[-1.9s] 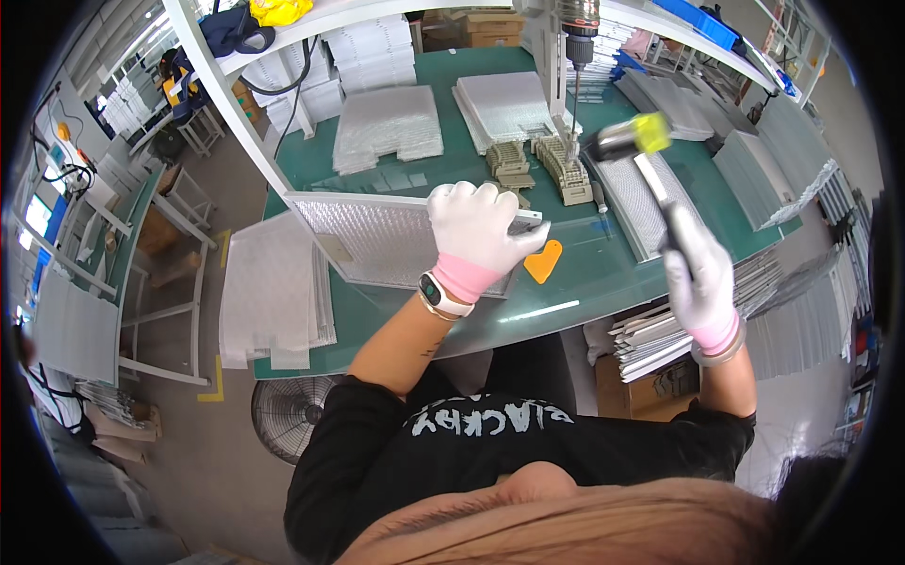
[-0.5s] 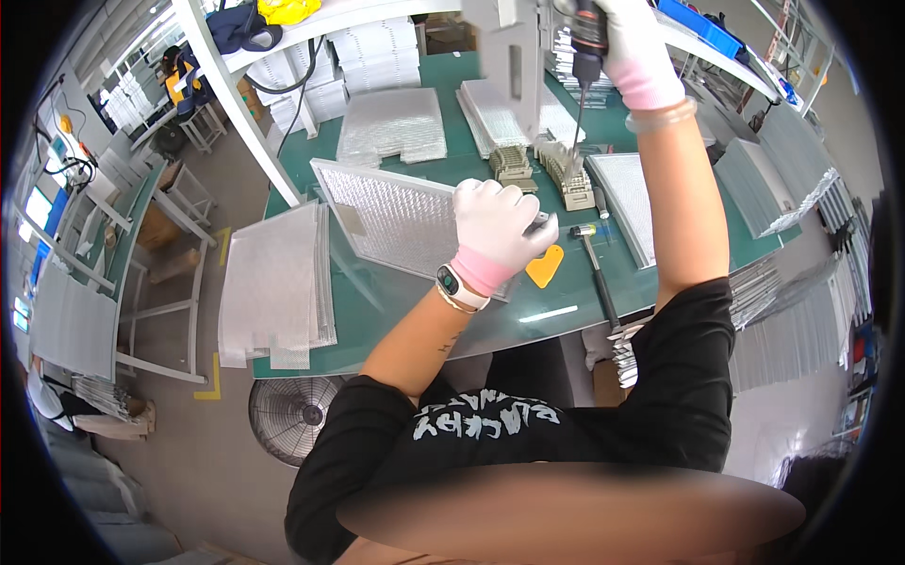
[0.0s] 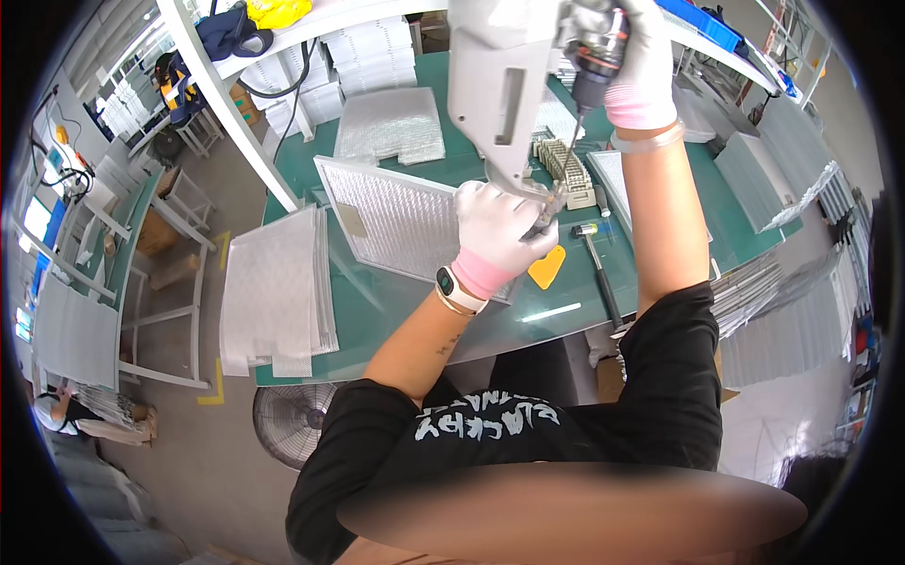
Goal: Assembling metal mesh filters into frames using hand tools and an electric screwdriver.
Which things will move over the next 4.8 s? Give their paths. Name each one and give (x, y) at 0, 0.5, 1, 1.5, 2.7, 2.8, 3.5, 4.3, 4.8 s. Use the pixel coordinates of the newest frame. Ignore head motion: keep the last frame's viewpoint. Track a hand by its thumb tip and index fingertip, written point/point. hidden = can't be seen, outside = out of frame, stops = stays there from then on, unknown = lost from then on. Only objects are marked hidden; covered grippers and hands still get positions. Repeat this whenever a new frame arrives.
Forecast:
framed metal mesh filter: (409, 227) (410, 224) (411, 225) (411, 222) (419, 293) (420, 302) (507, 372) (519, 388) (535, 390)
orange electric screwdriver with gray screw feeder: (602, 40) (647, 44) (593, 38) (557, 80) (633, 39) (634, 37) (599, 142) (531, 237) (569, 249)
left hand: (548, 222)/(537, 217) (550, 223)/(534, 214) (548, 223)/(546, 202) (546, 231)/(542, 216) (470, 356)/(456, 356) (448, 384)/(436, 382) (490, 346)/(478, 334) (507, 374)/(509, 351) (510, 394)/(512, 362)
right hand: outside outside outside (581, 26)/(548, 16) outside outside (622, 102)/(582, 77) (533, 260)/(495, 182) (572, 296)/(510, 229)

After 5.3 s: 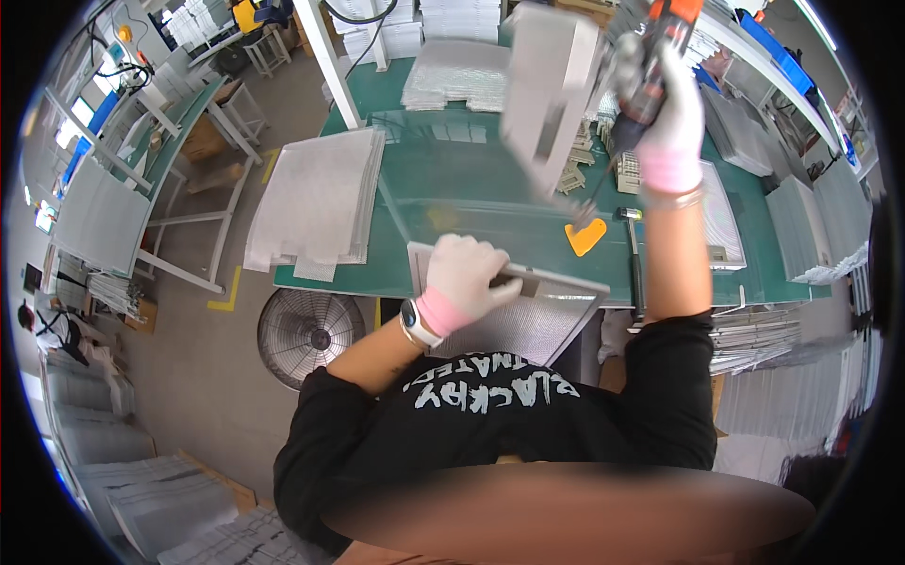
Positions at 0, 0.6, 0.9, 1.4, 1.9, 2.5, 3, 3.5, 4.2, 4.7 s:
framed metal mesh filter: (520, 314) (478, 212) (519, 292) (549, 259) (544, 236) (461, 138) (458, 138) (461, 137) (492, 222) (566, 260)
yellow-tipped mallet with black handle: (635, 260) (635, 260) (635, 260) (635, 239) (634, 231) (617, 247) (615, 211) (621, 219) (613, 236) (613, 236)
orange electric screwdriver with gray screw feeder: (651, 78) outside outside stops
left hand: (515, 280)/(501, 268) (497, 113)/(476, 110) (558, 234)/(550, 211) (456, 253)/(426, 188) (471, 258)/(466, 227) (535, 207)/(526, 151) (537, 195)/(535, 130) (535, 196)/(534, 135) (334, 170)/(414, 209) (425, 170)/(447, 161)
right hand: (666, 48)/(630, 31) (671, 64)/(675, 16) (605, 235)/(591, 203) (653, 264)/(650, 249) (625, 249)/(633, 228) (635, 288)/(627, 245) (646, 261)/(641, 189) (625, 253)/(629, 194) (609, 260)/(633, 226) (658, 294)/(666, 276)

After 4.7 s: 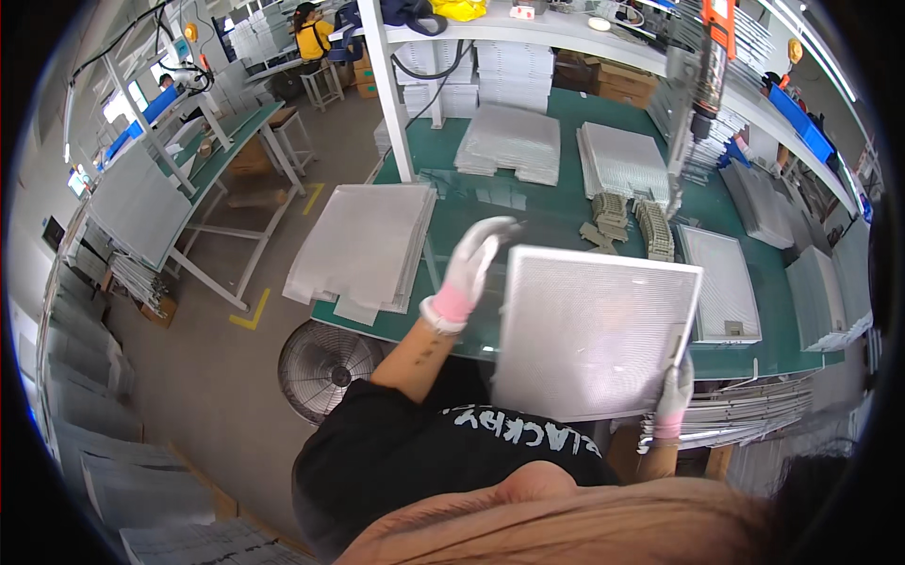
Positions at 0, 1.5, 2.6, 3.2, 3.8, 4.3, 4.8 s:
framed metal mesh filter: (594, 332) (719, 282) stops
notched fine gray mesh sheet: (356, 247) (512, 268) (502, 275) (502, 275) (502, 275) (502, 275) hidden
notched translucent mesh sheet: (511, 141) (511, 141) (511, 141) (511, 149) (513, 232) (506, 283) (506, 288)
left hand: (482, 236)/(503, 230) (503, 316)/(501, 286) (486, 310)/(474, 277) (487, 304)/(476, 272) (429, 296)/(432, 281) (458, 326)/(434, 297) (456, 326)/(434, 295)
right hand: (676, 369)/(685, 353) (558, 316)/(553, 292) (544, 162)/(553, 149) (566, 153)/(567, 135) (594, 251)/(597, 232) (562, 338)/(577, 307) (557, 341)/(572, 310)

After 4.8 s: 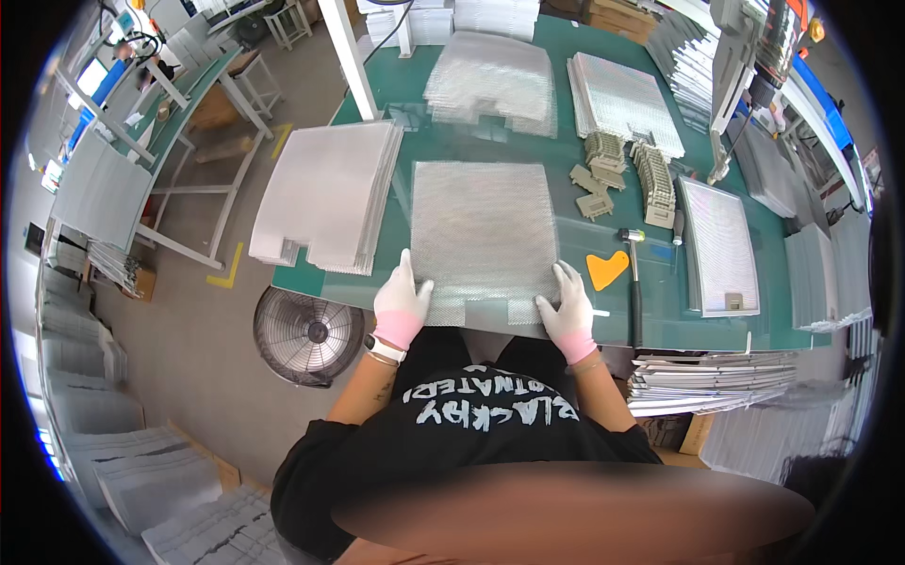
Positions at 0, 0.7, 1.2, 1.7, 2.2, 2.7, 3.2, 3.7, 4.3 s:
notched shiny coarse mesh sheet: (625, 102) (625, 102) (629, 93) (616, 93) (520, 114) (499, 211) (490, 237) (488, 265) (488, 265)
olive-gray plastic latch: (594, 205) (594, 205) (594, 205) (594, 205) (594, 205) (594, 205) (594, 205) (592, 206) (587, 248)
left hand: (429, 282)/(402, 248) (432, 282)/(426, 248) (429, 286)/(423, 253) (433, 278)/(428, 246) (460, 281)/(441, 223) (436, 265)/(409, 225) (451, 280)/(425, 237) (448, 276)/(436, 230) (414, 298)/(411, 284)
right hand: (542, 299)/(559, 265) (599, 119)/(626, 123) (607, 114)/(637, 113) (622, 125)/(649, 117) (567, 234)/(609, 182) (562, 282)/(602, 234) (542, 288)/(565, 257) (579, 218)/(600, 201) (593, 244)/(595, 239)

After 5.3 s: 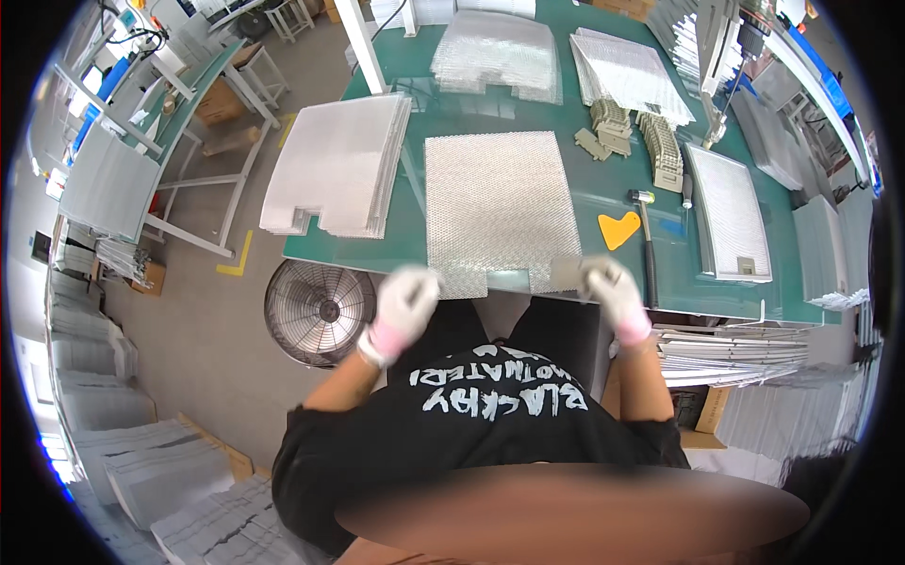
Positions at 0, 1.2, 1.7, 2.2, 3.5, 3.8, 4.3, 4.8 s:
notched shiny coarse mesh sheet: (499, 212) (499, 212) (499, 212) (522, 249) (508, 192) (508, 192) (508, 192) (508, 214)
olive-gray plastic latch: (568, 273) (508, 314) (506, 306) (553, 327) (512, 252) (512, 252) (512, 252) (481, 280)
bendable aluminum frame strip: hidden hidden hidden hidden (633, 342) (518, 301) (523, 389) (563, 364)
left hand: (443, 286)/(443, 280) (495, 310)/(499, 313) (497, 342)/(502, 347) (553, 311)/(568, 275) (552, 333)/(560, 329) (330, 249)/(374, 243) (443, 283)/(467, 296) (533, 296)/(557, 296)
right hand: (584, 273)/(575, 269) (537, 299)/(530, 305) (518, 308)/(507, 311) (565, 318)/(563, 309) (491, 345)/(498, 339) (638, 320)/(621, 310) (683, 207)/(669, 207) (574, 290)/(573, 265)

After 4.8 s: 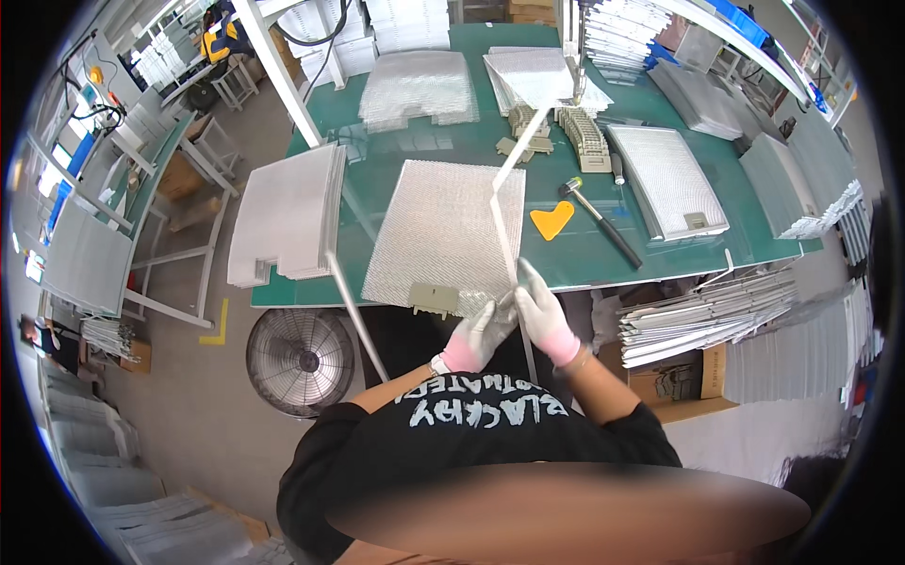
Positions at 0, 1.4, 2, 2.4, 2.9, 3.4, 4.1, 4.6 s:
notched shiny coarse mesh sheet: (448, 233) (437, 200) (464, 155) (388, 82) (410, 33) (428, 141) (435, 214) (431, 226)
olive-gray plastic latch: (434, 298) (443, 252) (474, 253) (403, 211) (422, 164) (427, 240) (434, 274) hidden
bendable aluminum frame strip: (530, 360) (541, 343) (553, 347) (442, 331) (432, 273) (425, 275) (432, 277) (503, 204)
left hand: (485, 302)/(510, 298) (371, 254)/(365, 235) (381, 264)/(352, 222) (297, 225)/(296, 198) (332, 183)/(323, 166) (324, 189)/(318, 158) (343, 240)/(340, 223) (305, 219)/(311, 209)
right hand: (522, 287)/(518, 265) (510, 233)/(513, 236) (551, 244)/(545, 227) (516, 174)/(526, 182) (512, 147)/(521, 155) (521, 150)/(533, 144) (520, 209)/(517, 197) (557, 152)/(552, 149)

